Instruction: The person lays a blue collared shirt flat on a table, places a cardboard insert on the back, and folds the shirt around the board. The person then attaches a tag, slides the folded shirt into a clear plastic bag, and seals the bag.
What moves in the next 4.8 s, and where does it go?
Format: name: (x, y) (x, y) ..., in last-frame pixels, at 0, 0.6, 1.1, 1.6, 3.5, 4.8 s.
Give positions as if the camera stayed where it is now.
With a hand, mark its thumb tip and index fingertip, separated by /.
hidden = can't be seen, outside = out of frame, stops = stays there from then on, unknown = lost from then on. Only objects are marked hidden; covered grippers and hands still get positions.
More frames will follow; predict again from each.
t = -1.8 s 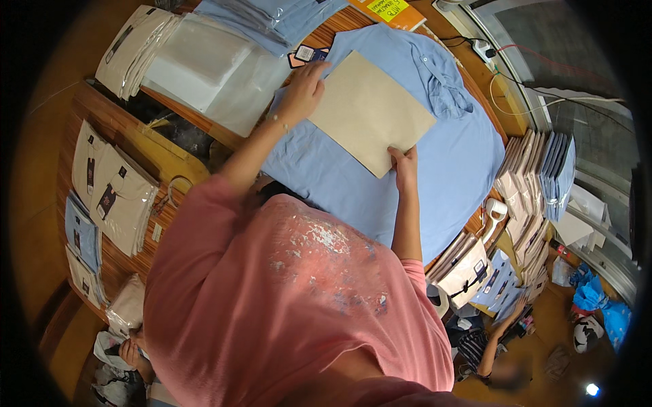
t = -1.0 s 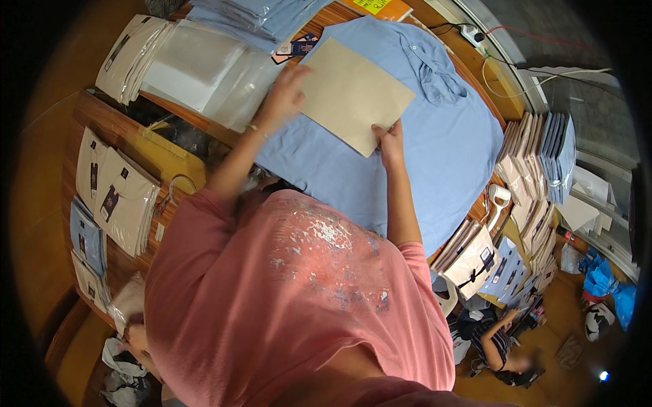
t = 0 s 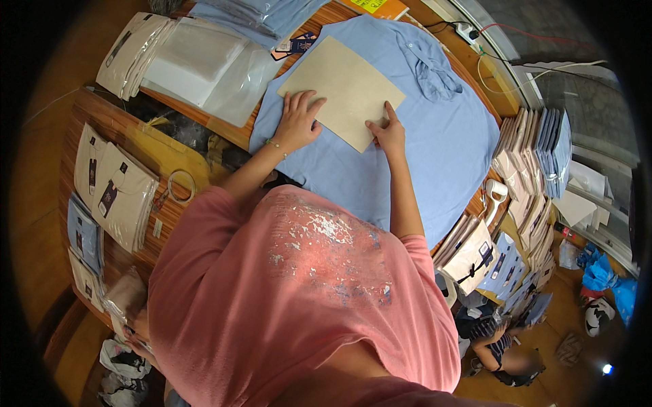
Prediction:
light blue shirt: (407, 137) (407, 137) (410, 165) (421, 139) (374, 147) (403, 169)
tan cardboard insert: (341, 93) (286, 121) stops
left hand: (316, 120)/(324, 99) (282, 189)/(281, 191) (285, 146)/(292, 150) (342, 85)/(343, 80) (300, 99)/(295, 87) (247, 129)/(254, 130)
right hand: (369, 125)/(388, 105) (382, 248)/(382, 251) (414, 254)/(414, 255) (468, 205)/(468, 198) (395, 48)/(395, 48) (405, 222)/(403, 209)

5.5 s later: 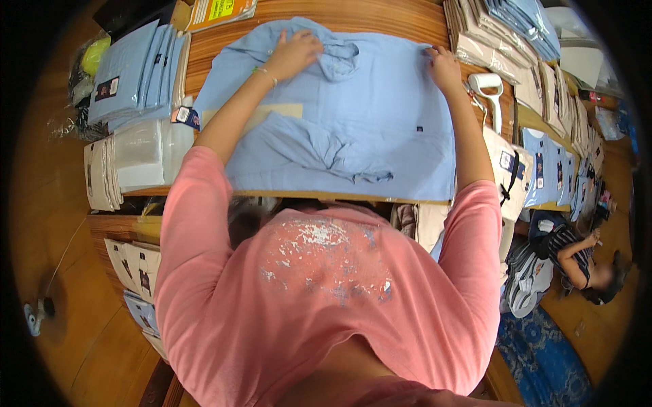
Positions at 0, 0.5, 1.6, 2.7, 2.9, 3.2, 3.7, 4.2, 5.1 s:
light blue shirt: (336, 117) (337, 112) (310, 145) (315, 149) (319, 149) (333, 149) (343, 150) (341, 145) (316, 155)
left hand: (315, 56)/(316, 42) (255, 25)/(247, 29) (247, 199)/(241, 183) (242, 147)/(237, 142) (227, 142)/(223, 133) (295, 151)/(294, 119) (376, 158)/(384, 137) (384, 181)/(397, 160) (387, 188)/(379, 155)
right hand: (435, 62)/(428, 48) (448, 69)/(445, 62) (380, 140)/(374, 124) (389, 164)/(395, 157) (405, 162)/(411, 151) (430, 166)/(439, 156) (442, 164)/(454, 151) (431, 166)/(450, 154) (412, 145)/(400, 127)

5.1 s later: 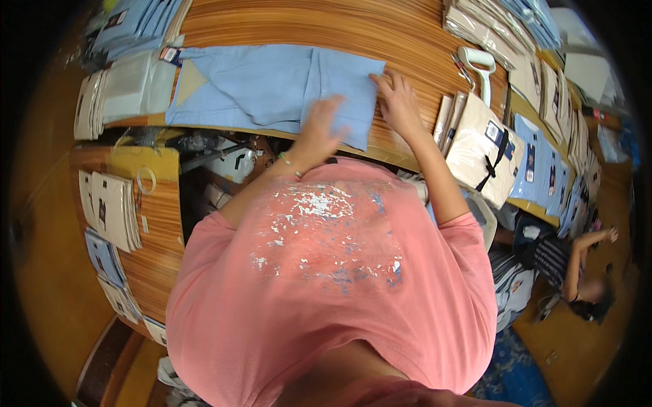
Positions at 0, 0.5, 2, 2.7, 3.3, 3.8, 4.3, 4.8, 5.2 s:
light blue shirt: (280, 92) (265, 88) (283, 76) (279, 75) (268, 42) (307, 84) stops
tan cardboard insert: (188, 81) (188, 81) (241, 42) hidden hidden hidden hidden hidden hidden
left hand: (350, 134)/(344, 95) (354, 131)/(347, 103) (226, 77)/(226, 72) (211, 68)/(217, 71) (211, 33)/(204, 29) (249, 136)/(252, 142) (264, 120)/(262, 119) (264, 123)/(263, 121) (264, 125)/(265, 120)
right hand: (386, 99)/(373, 76) (370, 79)/(348, 76) (284, 18)/(285, 25) (279, 26)/(282, 21) outside (356, 146)/(347, 135) (356, 135)/(356, 136) (349, 135)/(350, 135) (345, 143)/(348, 142)

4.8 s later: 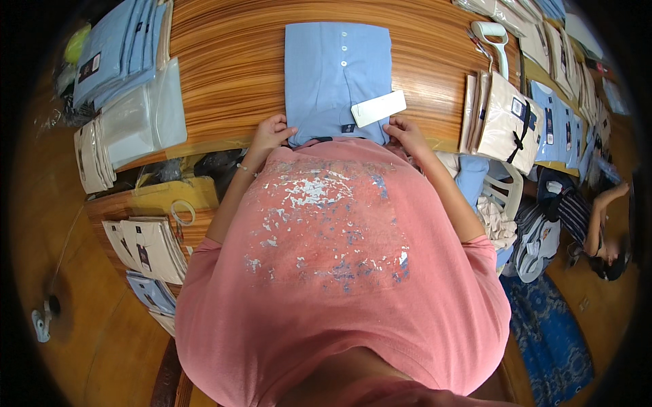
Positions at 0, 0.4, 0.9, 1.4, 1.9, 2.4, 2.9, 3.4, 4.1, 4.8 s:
red-handled thread snips: (479, 43) (479, 43) (479, 43) (479, 43) (465, 32) (405, 51) (353, 69) (352, 69) (386, 78) (363, 62)
left hand: (296, 128)/(293, 126) (297, 131)/(296, 125) (302, 127)/(295, 118) (335, 101)/(329, 90) (342, 63)/(338, 60) (335, 66)/(331, 64) (339, 67)/(334, 65) (339, 68)/(335, 65) (349, 46)/(344, 43) (347, 43)/(341, 40)
right hand: (385, 126)/(385, 124) (381, 135)/(384, 133) (382, 130)/(387, 124) (407, 108)/(391, 88) (462, 36)/(468, 34) (394, 56)/(405, 40) (352, 75)/(361, 68) (352, 75)/(361, 70) (378, 85)/(389, 81) (357, 66)/(372, 62)

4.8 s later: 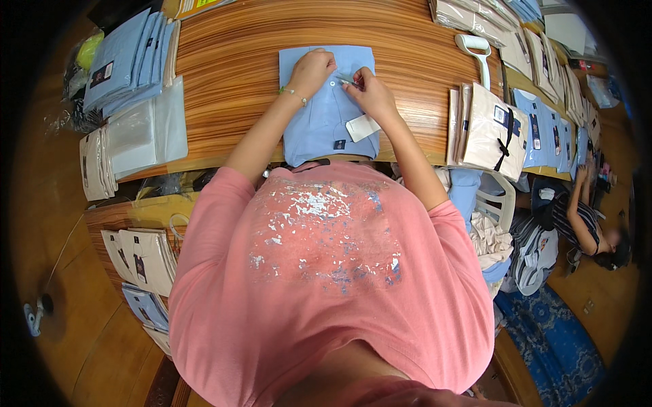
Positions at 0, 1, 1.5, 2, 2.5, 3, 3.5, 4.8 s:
navy and white hang tag: (363, 126) (363, 126) (363, 126) (363, 126) (382, 130) (350, 88) (343, 91) (344, 92)
red-handled thread snips: (349, 81) (341, 73) (341, 72) (421, 70) (432, 78) (432, 78) (432, 78) (418, 103)
left hand: (336, 65)/(330, 63) (333, 62)/(329, 64) (333, 62)/(331, 64) (267, 157)/(270, 143) (337, 127)/(332, 124) (335, 145)/(337, 133) (345, 126)/(353, 113) (297, 144)/(292, 140)
right hand: (344, 87)/(359, 82) (339, 79)/(352, 74) (338, 76)/(349, 72) (399, 83)/(409, 74) (389, 122)/(382, 114) (358, 71)/(354, 69) (362, 124)/(362, 118) (408, 102)/(414, 101)

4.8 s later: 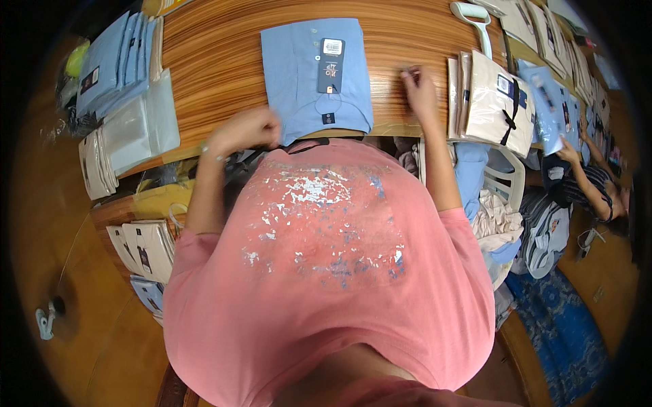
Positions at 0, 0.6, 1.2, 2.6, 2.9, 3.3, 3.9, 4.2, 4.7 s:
red-handled thread snips: (413, 73) (427, 54) stops
clear plastic bag: (127, 135) (127, 135) (131, 138) (124, 139) (120, 141) (85, 133) (180, 10) outside outside
left hand: (284, 124)/(279, 121) (158, 121)/(146, 124) (145, 122)/(143, 127) (123, 148)/(124, 142) (150, 123)/(131, 131) (149, 124)/(137, 128) (140, 36)/(153, 22) outside outside
right hand: (402, 73)/(408, 73) (342, 59)/(341, 54) (189, 138)/(190, 133) (138, 141)/(137, 136) (110, 137)/(112, 134) (79, 103)/(82, 106) outside outside outside

